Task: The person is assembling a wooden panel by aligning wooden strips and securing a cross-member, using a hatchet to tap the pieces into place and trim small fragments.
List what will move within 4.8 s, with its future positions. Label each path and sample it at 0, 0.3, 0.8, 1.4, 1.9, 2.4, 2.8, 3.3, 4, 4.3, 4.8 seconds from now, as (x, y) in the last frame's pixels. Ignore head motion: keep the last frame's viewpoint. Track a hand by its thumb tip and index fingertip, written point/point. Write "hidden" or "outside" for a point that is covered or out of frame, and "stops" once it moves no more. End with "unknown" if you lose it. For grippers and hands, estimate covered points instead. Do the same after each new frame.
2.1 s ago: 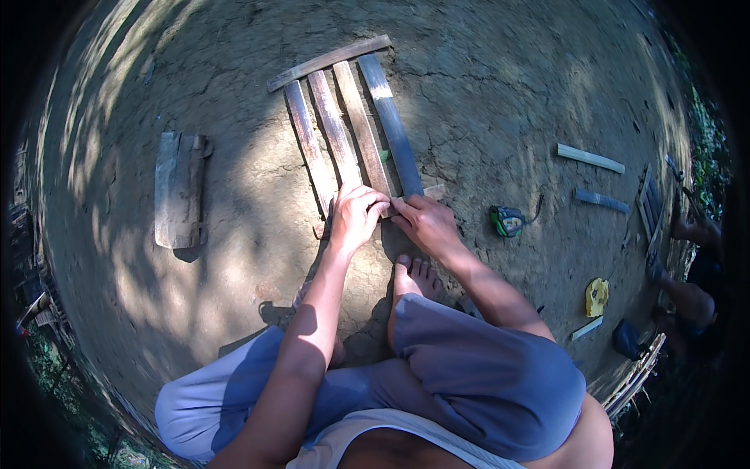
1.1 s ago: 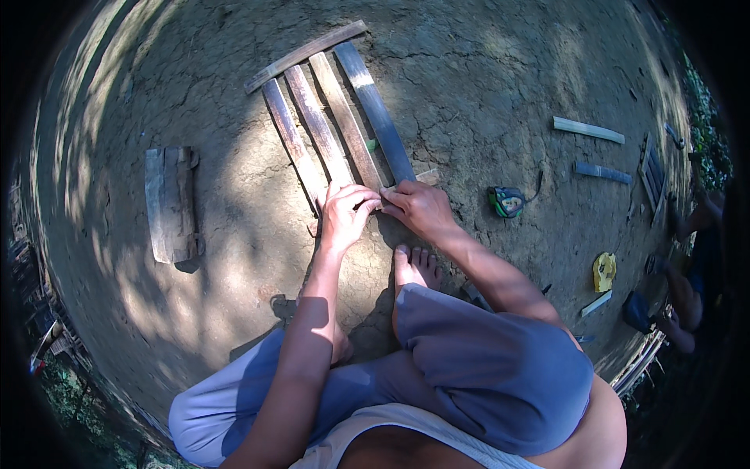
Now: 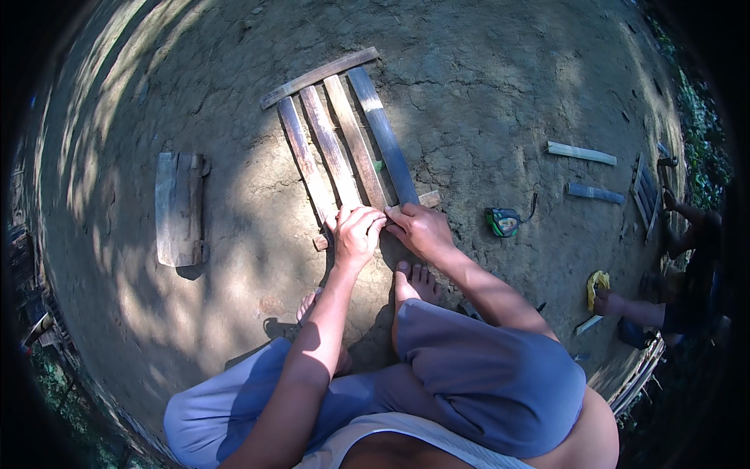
left hand: (381, 220)/(380, 218) (366, 208)/(363, 204) (327, 174)/(324, 165) (316, 178)/(317, 181) (351, 190)/(344, 196) (350, 186)/(338, 194) (354, 189)/(340, 193) stops
right hand: (392, 229)/(390, 214) (393, 235)/(391, 209) (372, 209)/(378, 183) (386, 286)/(383, 272) (388, 220)/(385, 200) (377, 211)/(380, 183) (377, 209)/(381, 178) (379, 209)/(381, 179) (380, 208)/(383, 178) (382, 207)/(385, 178) (386, 205)/(384, 181)

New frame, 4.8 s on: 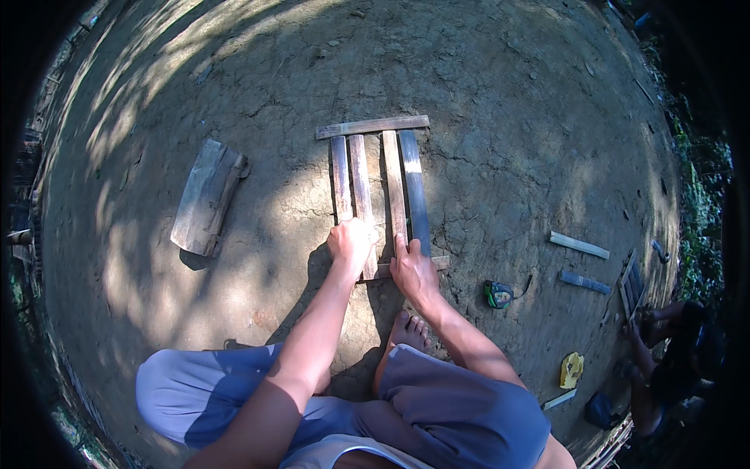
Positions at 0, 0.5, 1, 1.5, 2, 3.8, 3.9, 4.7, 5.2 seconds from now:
blue-gray bamboo slat: (585, 281) (585, 281) (585, 281) (588, 282) (440, 205) (379, 202) stops
left hand: (372, 232)/(362, 233) (369, 230)/(359, 232) (355, 221)/(334, 223) (355, 224)/(338, 228) (361, 207)/(353, 215) (370, 207)/(365, 189) (369, 206)/(364, 188) (384, 282)/(382, 245) (383, 283)/(380, 249)
right hand: (397, 258)/(402, 237) (399, 258)/(403, 236) (460, 247)/(469, 237) (562, 274)/(566, 282) (442, 274)/(442, 257) (395, 285)/(393, 262) (397, 288)/(396, 263) (405, 281)/(406, 258) (404, 279)/(405, 258)

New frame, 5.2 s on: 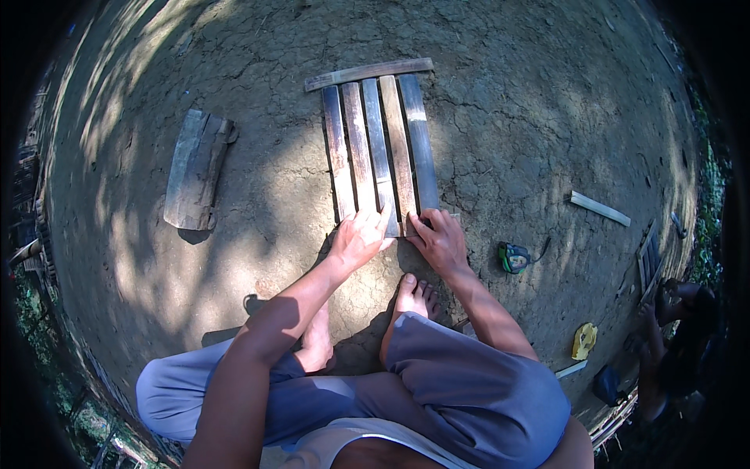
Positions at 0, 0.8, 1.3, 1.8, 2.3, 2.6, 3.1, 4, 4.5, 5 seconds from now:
hatchet: (474, 335) (474, 335) (474, 335) (474, 336) (475, 335) (482, 326) (444, 247) (451, 241) stops
left hand: (391, 243)/(386, 206) (401, 215)/(405, 210) (412, 223)/(413, 218) (408, 225)/(407, 221) (407, 225)/(408, 221) (412, 226)/(411, 224) (410, 228)/(401, 217) (410, 226)/(409, 211) (410, 188)/(407, 161) (409, 177)/(402, 178)
right hand: (413, 238)/(413, 216) (471, 350)/(485, 336) (462, 353)/(481, 341) (463, 354)/(479, 340) (463, 356)/(476, 347) (464, 351)/(480, 345) (444, 275)/(452, 243) (445, 268)/(456, 246) stops

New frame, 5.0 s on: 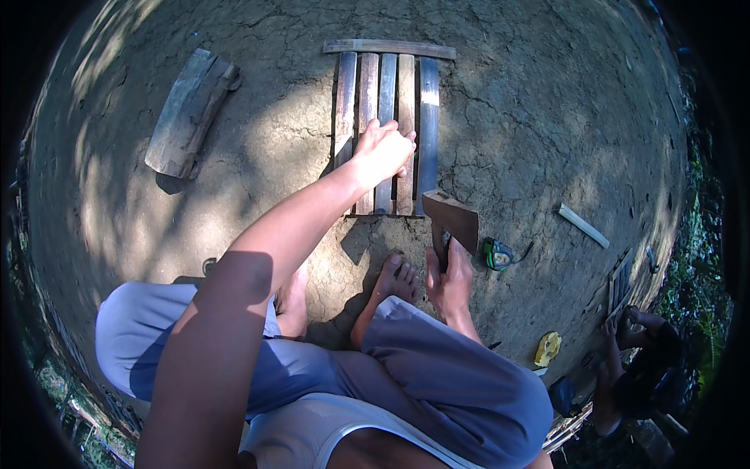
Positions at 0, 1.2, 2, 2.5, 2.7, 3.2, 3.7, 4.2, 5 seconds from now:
hatchet: (448, 227) (417, 242) (434, 259) (442, 266) (447, 258) (437, 221) (436, 223) (456, 222) (507, 108)
left hand: (409, 157)/(401, 157) (399, 175)/(411, 149) (402, 106)/(402, 86) (414, 119)/(419, 87) (406, 164)/(412, 123) (402, 169)/(412, 129) (402, 170)/(413, 130) (401, 169)/(412, 130) (405, 242)/(408, 243)
right hand: (431, 254)/(448, 233) (415, 269)/(427, 249) (425, 287)/(442, 264) (428, 294)/(446, 275) (429, 282)/(448, 264) (428, 252)/(443, 229) (427, 250)/(441, 229) (435, 246)/(454, 228) (422, 65)/(420, 52)

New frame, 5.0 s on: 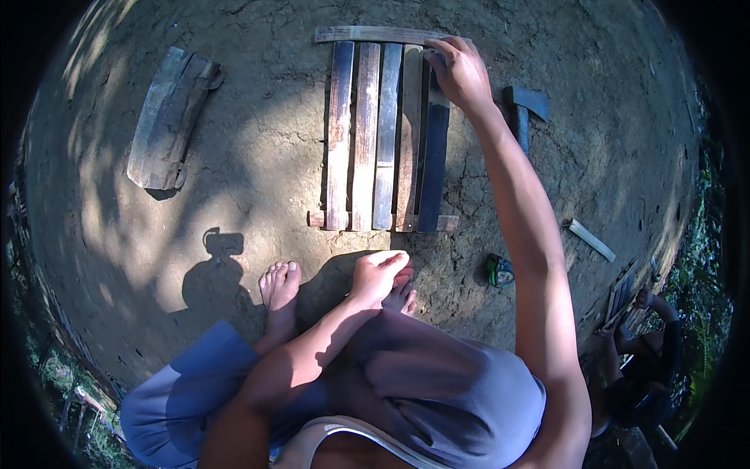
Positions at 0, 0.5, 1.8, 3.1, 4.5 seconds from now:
left hand: (403, 256)/(406, 255) (399, 231)/(401, 233) (382, 230)/(385, 231) (355, 227)/(356, 224) (395, 177)/(406, 143)
right hand: (429, 57)/(429, 41) (418, 56)/(421, 45) (400, 53)/(402, 42) (386, 61)/(387, 46) (505, 154)/(524, 146)

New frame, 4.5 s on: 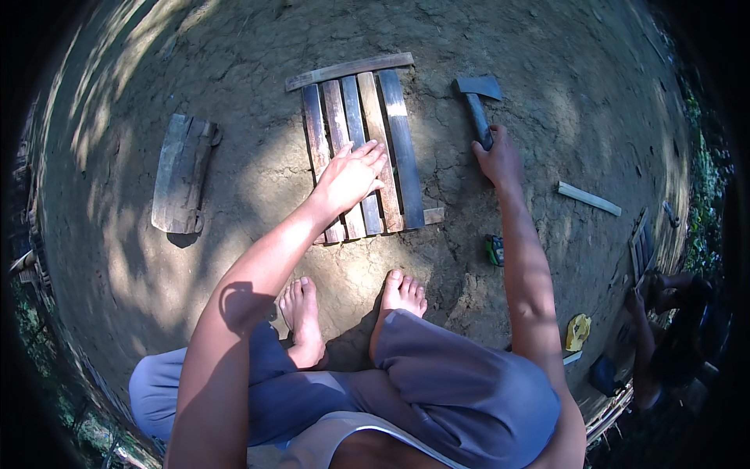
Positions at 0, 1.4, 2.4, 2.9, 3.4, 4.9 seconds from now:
hatchet: (475, 98) (464, 244) (418, 240) (470, 324) stops
left hand: (381, 186)/(384, 156) (386, 169)/(389, 149) (393, 185)/(394, 154) (379, 180)/(382, 148) (361, 172)/(369, 140) (344, 149)/(345, 135)
right hand: (477, 142)/(494, 130) (440, 275)/(459, 249) (432, 276)/(443, 251) (457, 358)/(469, 347) (575, 339)/(576, 340) (625, 323)/(626, 317)

